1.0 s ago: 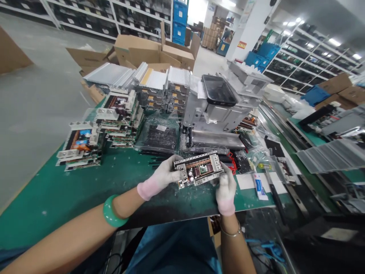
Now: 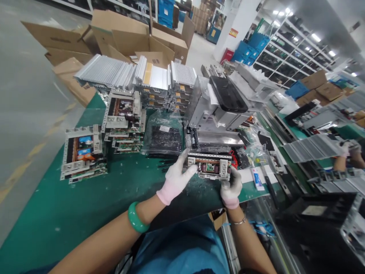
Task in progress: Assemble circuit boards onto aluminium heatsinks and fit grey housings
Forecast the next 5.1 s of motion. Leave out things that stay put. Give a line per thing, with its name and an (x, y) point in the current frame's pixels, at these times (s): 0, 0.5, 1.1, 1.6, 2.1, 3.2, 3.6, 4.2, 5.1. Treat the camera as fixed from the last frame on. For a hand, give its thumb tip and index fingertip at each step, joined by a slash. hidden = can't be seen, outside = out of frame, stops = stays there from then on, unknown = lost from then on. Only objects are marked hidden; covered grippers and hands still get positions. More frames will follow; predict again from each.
circuit board with white connectors: (209, 166) (206, 167) (211, 169) (209, 165) (205, 165) (221, 183) (223, 199) (203, 196) (206, 198)
white and blue glue tube: (257, 178) (257, 178) (257, 178) (257, 178) (257, 178) (257, 178) (257, 178) (257, 178) (254, 190)
left hand: (196, 166)/(189, 150) (202, 173)/(184, 147) (207, 169)/(191, 150) (196, 161)/(186, 151) (194, 165)/(183, 151) (202, 188)/(197, 185) (218, 223)/(218, 181) (206, 219)/(191, 186) (201, 195)/(192, 185)
right hand: (223, 181)/(229, 170) (214, 184)/(222, 173) (219, 186)/(221, 177) (221, 178)/(223, 169) (218, 177)/(222, 166) (230, 188)/(242, 181) (254, 186)/(254, 175) (258, 185)/(264, 188) (271, 192)/(266, 188)

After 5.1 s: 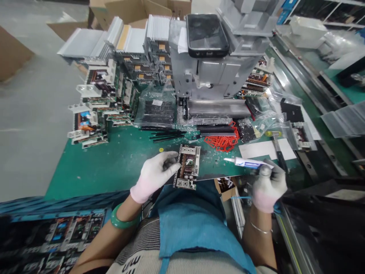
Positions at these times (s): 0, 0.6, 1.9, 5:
circuit board with white connectors: (188, 167) (187, 169) (183, 183) hidden
white and blue glue tube: (249, 163) (224, 159) (223, 175) (264, 153)
left hand: (180, 163)/(176, 155) (186, 152)/(188, 148) (182, 176)/(189, 170) unknown
right hand: (266, 165)/(265, 161) (232, 167)/(234, 161) (233, 178)/(234, 175) outside

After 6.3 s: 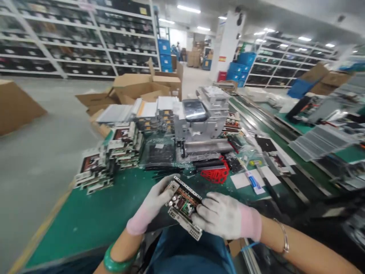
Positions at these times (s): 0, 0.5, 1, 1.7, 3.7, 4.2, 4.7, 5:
circuit board with white connectors: (186, 206) (184, 200) (189, 196) (191, 208) (77, 168) (81, 171) (149, 192) (181, 202)
left hand: (173, 188)/(177, 176) (168, 196)/(166, 183) (165, 195)/(170, 181) (176, 244)/(182, 209) (81, 185)/(63, 174) (83, 184)/(65, 175) unknown
right hand: (201, 224)/(191, 218) (207, 184)/(202, 189) (204, 192)/(201, 191) (208, 181)/(194, 185) unknown

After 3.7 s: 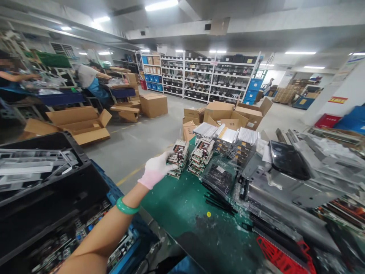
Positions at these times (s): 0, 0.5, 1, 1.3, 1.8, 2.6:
circuit board with white connectors: (179, 153) (179, 156) (204, 204) (225, 244) stops
white and blue glue tube: outside outside outside outside (252, 265) (240, 250)

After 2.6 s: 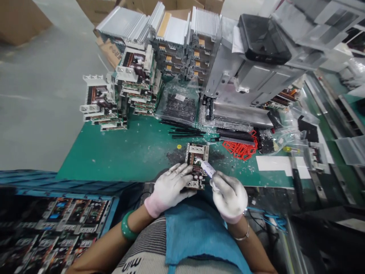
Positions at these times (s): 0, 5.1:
circuit board with white connectors: (196, 165) (88, 86)
white and blue glue tube: (208, 170) (285, 164)
aluminium heatsink with yellow tape: (173, 29) (179, 146)
left hand: (196, 190)/(192, 178) (164, 141)/(158, 144)
right hand: (218, 183)/(210, 180) (239, 158)/(233, 154)

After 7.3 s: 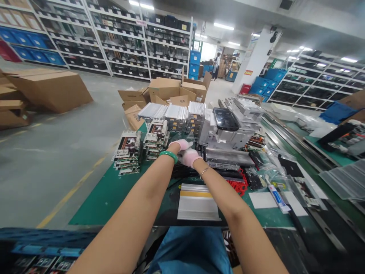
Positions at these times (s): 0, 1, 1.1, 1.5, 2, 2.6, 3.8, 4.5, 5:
single thin black strip: hidden hidden hidden (200, 197) (211, 197) (202, 195) (206, 209) stops
left hand: (191, 147)/(187, 146) (166, 172)/(171, 161) (166, 174)/(171, 161) (191, 204)/(189, 199) (203, 223)/(204, 219) (199, 220)/(202, 219) (197, 218)/(199, 212) (200, 214)/(202, 215) (199, 214)/(201, 213)

